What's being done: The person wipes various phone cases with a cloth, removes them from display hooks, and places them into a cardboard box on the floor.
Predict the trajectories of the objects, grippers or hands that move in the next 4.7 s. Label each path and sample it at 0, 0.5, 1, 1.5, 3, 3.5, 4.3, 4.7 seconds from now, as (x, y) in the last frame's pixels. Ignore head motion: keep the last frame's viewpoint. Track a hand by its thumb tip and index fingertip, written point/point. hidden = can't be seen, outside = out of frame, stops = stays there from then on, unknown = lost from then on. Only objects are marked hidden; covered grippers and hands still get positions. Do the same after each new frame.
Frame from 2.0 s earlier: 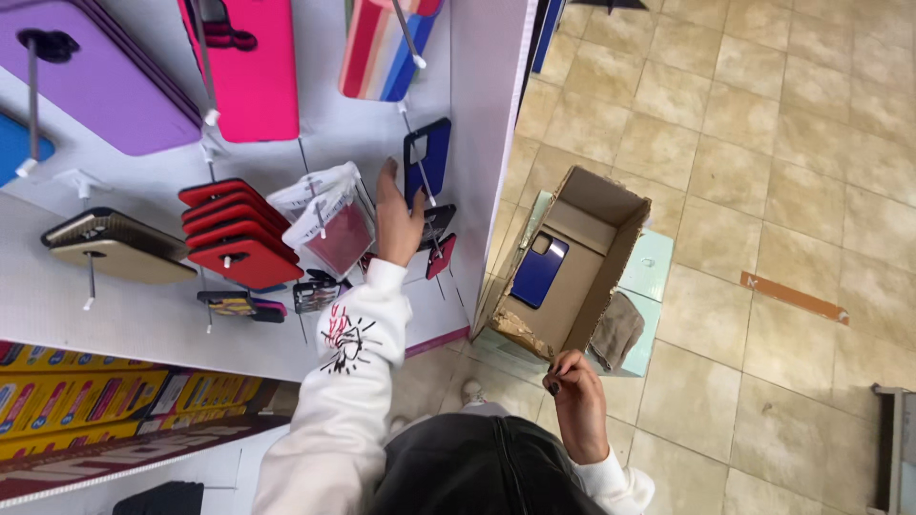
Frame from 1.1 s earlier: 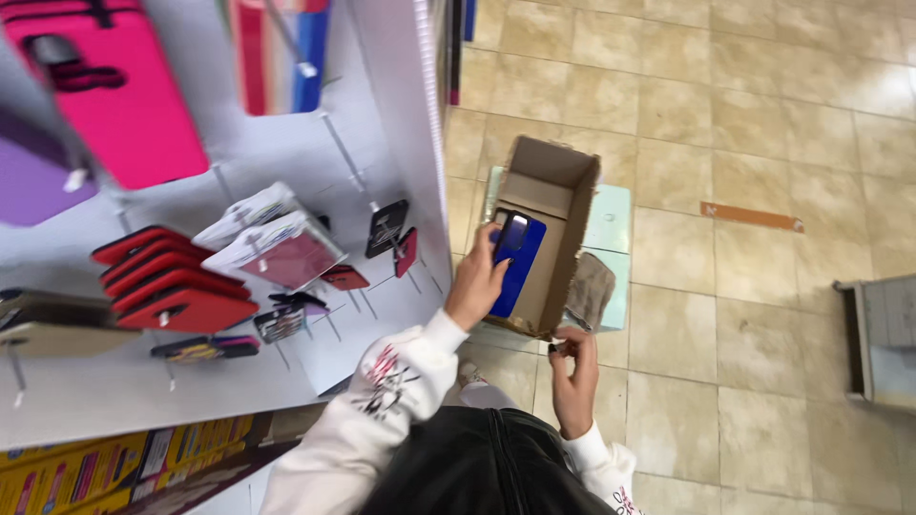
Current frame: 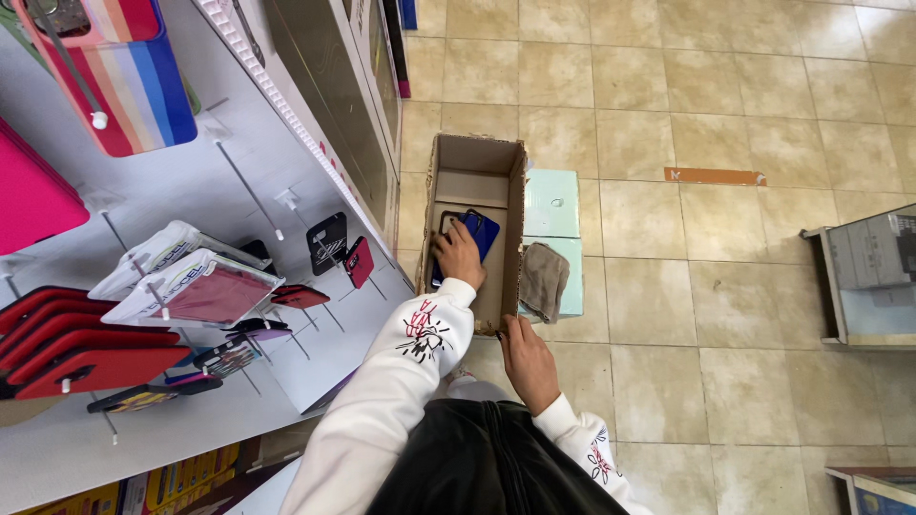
navy blue phone case: (451, 240) (464, 233) (450, 184) hidden hidden hidden hidden hidden
glossy blue phone case: (479, 235) (482, 233) (469, 187) (454, 205) stops
pink case in Tecnocel packet: (205, 293) (205, 293) (205, 293) (205, 293) (205, 293) (205, 293) (274, 355) (344, 341)
left hand: (477, 267)/(456, 220) (487, 265)/(452, 224) (483, 215)/(450, 184) (479, 224)/(480, 212) (215, 365)/(216, 357) (308, 440)/(311, 428) (333, 437)/(333, 421) (377, 418)/(379, 405)
right hand: (502, 335)/(503, 318) (504, 337)/(504, 320) (504, 335)/(507, 321) (507, 333)/(509, 318) (500, 311)/(519, 284) (274, 297)/(279, 260) (303, 335)/(302, 322) (370, 334)/(376, 329)

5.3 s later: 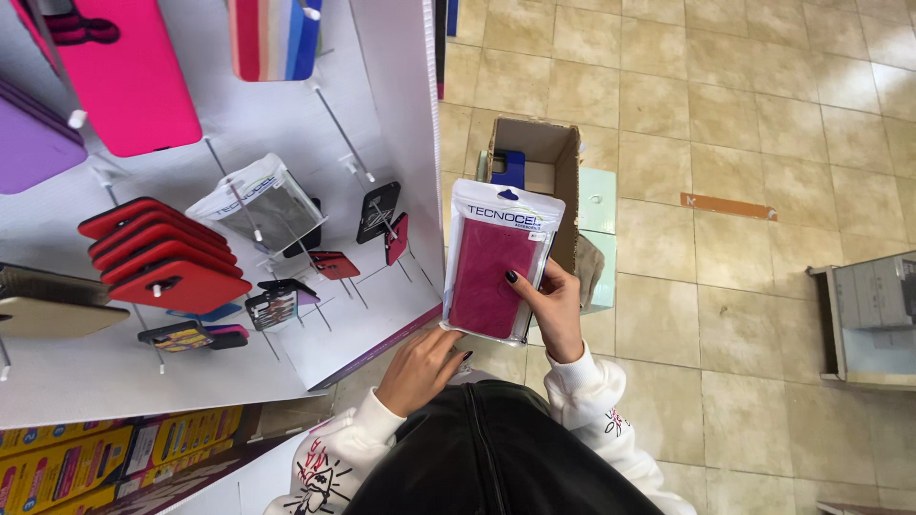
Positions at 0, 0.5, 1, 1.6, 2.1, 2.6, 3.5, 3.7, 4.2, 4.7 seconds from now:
pink case in Tecnocel packet: (495, 266) (517, 256) (538, 217) (527, 188) (517, 186) (517, 186) (517, 186) (517, 186) (517, 186) hidden
gray case in Tecnocel packet: (262, 210) (262, 210) (262, 210) (262, 210) (262, 210) (270, 202) (338, 289) (380, 275) (489, 248) (545, 199)
left hand: (461, 354)/(465, 337) (478, 344)/(479, 325) (482, 337)/(485, 322) (451, 341)/(451, 327) (403, 367)/(407, 353) (353, 413)/(354, 405) (413, 392)/(407, 377) (416, 385)/(417, 370) (460, 366)/(463, 345) (468, 360)/(471, 344)
right hand: (504, 277)/(510, 274) (527, 264)/(530, 261) (548, 219)/(552, 213) (532, 186)/(550, 178) (429, 224)/(421, 208) (310, 205)/(300, 185) (381, 286)/(381, 280) (410, 283)/(415, 271) (500, 270)/(508, 253) (554, 216)/(555, 210)

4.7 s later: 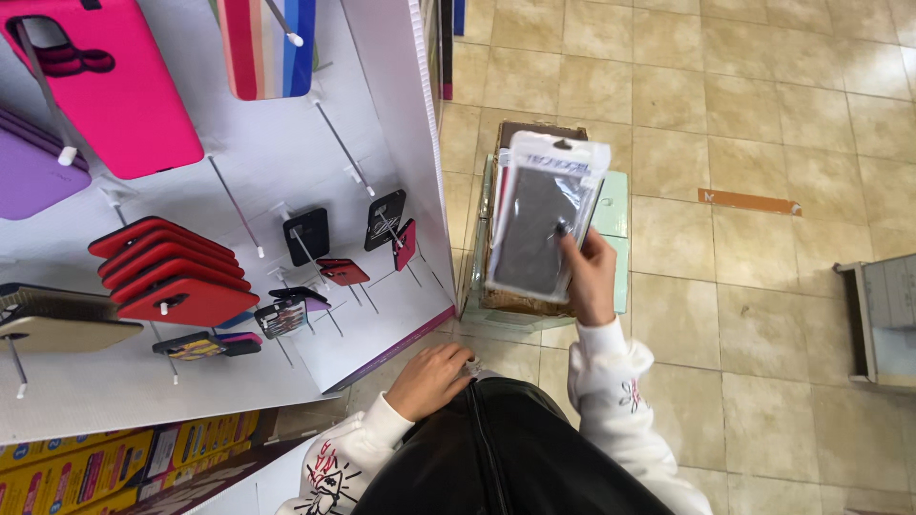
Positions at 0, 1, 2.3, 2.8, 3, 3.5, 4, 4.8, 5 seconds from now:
gray case in Tecnocel packet: (541, 219) (518, 192) stops
red phone case: (186, 303) (186, 303) (214, 331) (253, 336) (330, 323) (535, 239) (516, 249) (502, 249) (502, 249)
left hand: (468, 378)/(471, 361) (453, 386)/(445, 369) (335, 453)/(342, 448) (357, 443)/(357, 438) (379, 427)/(379, 424) (431, 400)/(433, 393) (444, 399)/(443, 387) (359, 444)/(364, 434) (319, 486)/(325, 474)
right hand: (552, 234)/(553, 228) (508, 216)/(523, 188) (244, 311)/(239, 309) (285, 316)/(277, 310) (360, 311)/(357, 307) (546, 245)/(551, 236) (525, 248)/(538, 242) (302, 330)/(288, 319) (237, 290)/(240, 266)

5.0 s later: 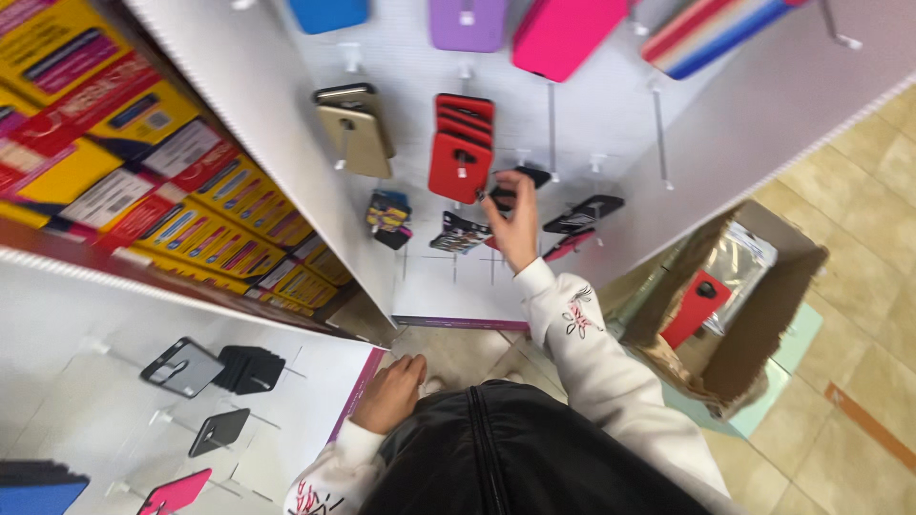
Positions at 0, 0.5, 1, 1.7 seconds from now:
red phone case: (459, 169) (463, 179) (525, 267) (760, 324)
left hand: (410, 385)/(420, 379) (328, 460)/(328, 473) (346, 459)/(342, 474) (393, 425)/(392, 419)
right hand: (483, 195)/(497, 179) (470, 183)/(473, 168) (538, 276)/(536, 258) (757, 331)/(765, 325)

